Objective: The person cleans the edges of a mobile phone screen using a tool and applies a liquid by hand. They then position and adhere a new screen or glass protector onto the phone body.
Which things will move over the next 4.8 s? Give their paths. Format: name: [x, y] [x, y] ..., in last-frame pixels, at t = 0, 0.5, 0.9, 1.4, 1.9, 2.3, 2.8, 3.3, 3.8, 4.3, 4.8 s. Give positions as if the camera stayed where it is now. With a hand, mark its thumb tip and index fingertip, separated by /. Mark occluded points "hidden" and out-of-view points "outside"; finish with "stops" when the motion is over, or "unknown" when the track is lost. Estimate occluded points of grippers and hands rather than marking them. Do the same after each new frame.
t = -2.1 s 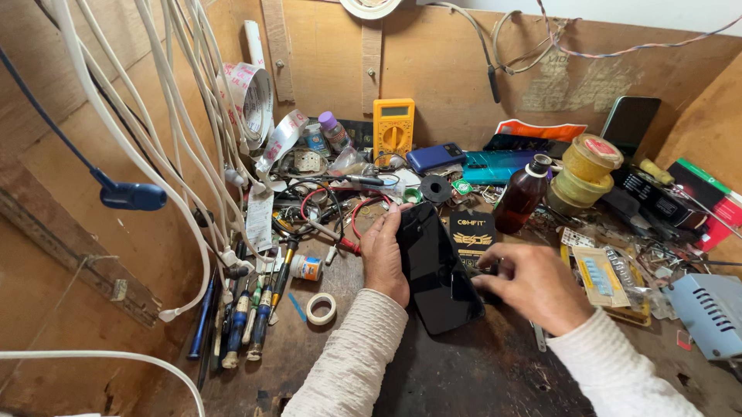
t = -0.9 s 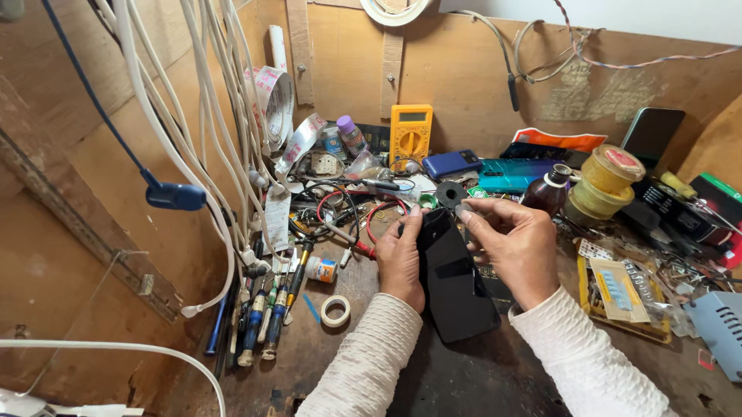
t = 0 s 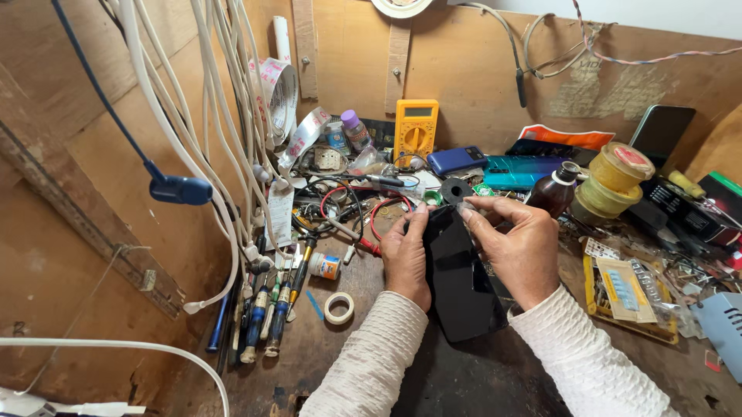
black smartphone with loose screen: [461, 275] [462, 275] [460, 275] [461, 276] [462, 275] [464, 281] [466, 286] stops
thin blade tool with blue tape: [471, 220] [470, 221] [470, 220] [468, 217] [467, 217] [466, 220] [466, 223] [467, 223] [467, 225] [469, 231] [473, 237]
right hand: [466, 212]/[467, 200] [466, 214]/[464, 204] [466, 214]/[465, 207] [465, 208]/[463, 197] [463, 209]/[462, 199] [464, 212]/[462, 205] [461, 216]/[465, 203] [462, 216]/[461, 211] [463, 221]/[461, 216] [468, 228]/[466, 222] [468, 234]/[466, 228]

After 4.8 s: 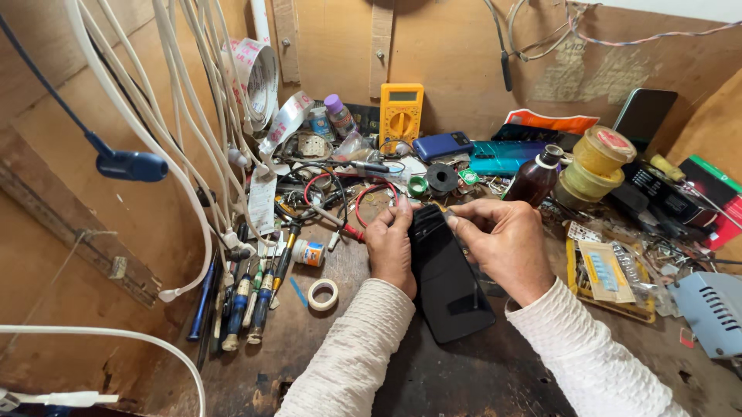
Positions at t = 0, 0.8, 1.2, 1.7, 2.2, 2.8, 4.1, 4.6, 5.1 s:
black smartphone with loose screen: [449, 275] [446, 274] [449, 267] [455, 262] [454, 262] [454, 265] [451, 264] [451, 265] [452, 250]
thin blade tool with blue tape: [456, 222] [478, 244] [487, 236] [484, 227] [477, 219] [486, 229] [490, 278] [490, 279] [509, 250]
left hand: [403, 198]/[417, 209] [403, 197]/[422, 207] [441, 191]/[442, 211] [454, 190]/[454, 200] [451, 193]/[444, 201] [453, 193]/[441, 196] [451, 194]/[433, 194] [448, 196]/[429, 192] [432, 186]/[433, 181]
right hand: [450, 219]/[448, 213] [459, 225]/[451, 219] [467, 213]/[460, 208] [464, 209]/[459, 203] [469, 211]/[462, 202] [487, 230]/[482, 215] [487, 280]/[487, 269] [488, 282]/[487, 272] [508, 251]/[497, 246]

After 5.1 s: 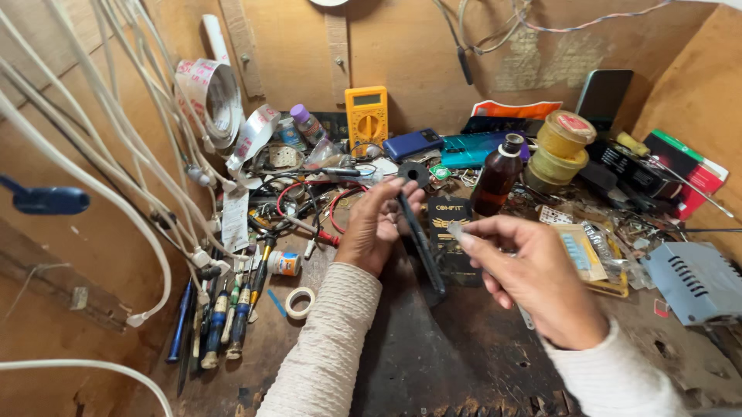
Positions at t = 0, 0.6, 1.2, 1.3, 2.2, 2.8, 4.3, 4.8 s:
black smartphone with loose screen: [421, 246] [396, 241] [396, 249] [397, 248] [443, 218] [447, 220] [465, 206] [455, 214]
thin blade tool with blue tape: [466, 240] [501, 255] hidden hidden [492, 240] [489, 242] [487, 311] [476, 331]
left hand: [394, 185]/[397, 179] [368, 177]/[389, 158] [366, 180]/[394, 154] [368, 179]/[396, 155] [385, 168]/[397, 162] [441, 212]/[439, 207] [397, 185]/[431, 177] [387, 197]/[439, 169]
right hand: [464, 241]/[457, 238] [461, 242]/[472, 222] [363, 297]/[437, 236] [367, 300]/[433, 233] [469, 243]/[449, 232] [459, 231]/[455, 234] [523, 203]/[441, 207] [528, 210]/[436, 209]

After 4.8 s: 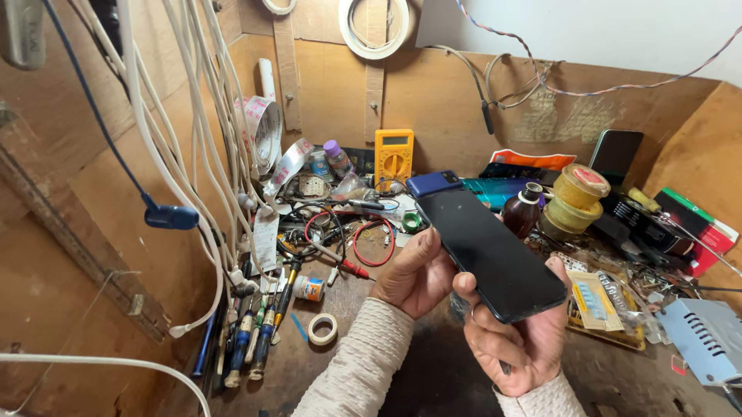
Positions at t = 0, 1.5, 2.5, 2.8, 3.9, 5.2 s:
black smartphone with loose screen: [489, 251] [425, 224] [425, 224] [444, 231] [466, 260] [443, 258]
thin blade tool with blue tape: [507, 366] [499, 282] [513, 294] [513, 305] [534, 271] [492, 226]
left hand: [428, 230]/[474, 209] [410, 215]/[405, 197] [413, 218]/[409, 193] [446, 226]/[427, 200] [471, 295]/[434, 242] [474, 278]/[406, 245]
right hand: [559, 254]/[473, 246] [492, 260]/[484, 258] [505, 262]/[496, 275] [508, 257]/[485, 275] [517, 242]/[524, 259] [466, 221]/[476, 236]

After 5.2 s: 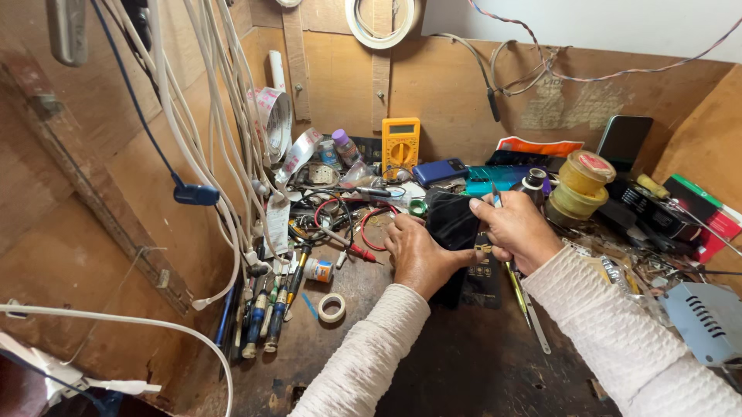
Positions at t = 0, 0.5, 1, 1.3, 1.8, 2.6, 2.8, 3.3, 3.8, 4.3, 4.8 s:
black smartphone with loose screen: [450, 237] [442, 242] [438, 238] [436, 237] [435, 236] [437, 238] [436, 240] [436, 244] stops
thin blade tool with blue tape: [499, 206] [489, 186] [474, 191] [463, 190] [450, 190] [451, 192] [451, 191] [453, 198] [457, 204] [459, 214] [462, 222]
left hand: [481, 258]/[414, 226] [422, 199]/[445, 209] [402, 209]/[424, 201] [396, 209]/[421, 201] [395, 209]/[416, 198] [396, 208]/[419, 199] [396, 210]/[419, 200] stops
right hand: [473, 202]/[482, 216] [465, 189]/[474, 201] [481, 183]/[465, 194] [461, 187]/[459, 174] [448, 183]/[446, 173] [448, 184]/[447, 174] [448, 185]/[449, 175] [452, 195]/[453, 183] [455, 201]/[454, 191] [457, 211]/[456, 200] [459, 220]/[456, 210]

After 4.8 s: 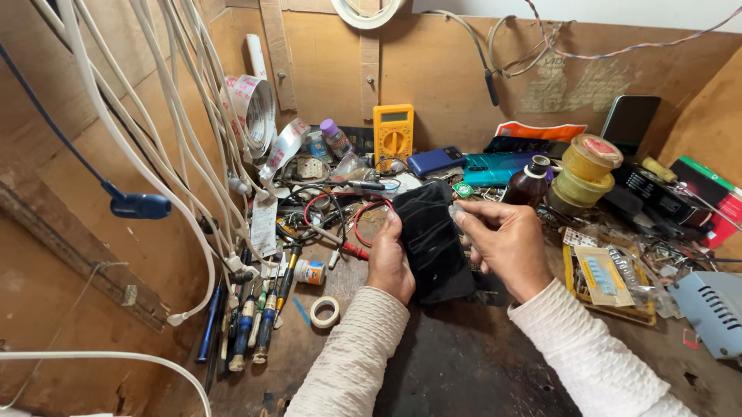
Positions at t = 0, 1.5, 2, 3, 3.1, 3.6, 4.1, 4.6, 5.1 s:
black smartphone with loose screen: [432, 243] [440, 246] [442, 248] [440, 264] [439, 265] [450, 240] [469, 228] stops
thin blade tool with blue tape: [459, 218] [478, 223] [471, 200] [499, 241] [508, 262] [524, 267] [528, 206] [514, 204] [516, 208]
left hand: [391, 210]/[414, 199] [404, 207]/[423, 197] [406, 209]/[428, 200] [440, 205]/[429, 218] [445, 207]/[430, 219] [474, 264]/[445, 202] [472, 259]/[451, 180] stops
right hand: [456, 215]/[453, 205] [468, 205]/[462, 195] [468, 193]/[468, 180] [475, 239]/[475, 254] [481, 240]/[476, 252] [508, 224]/[489, 247] [525, 205]/[518, 197] [507, 206]/[505, 190] [506, 211]/[506, 194]

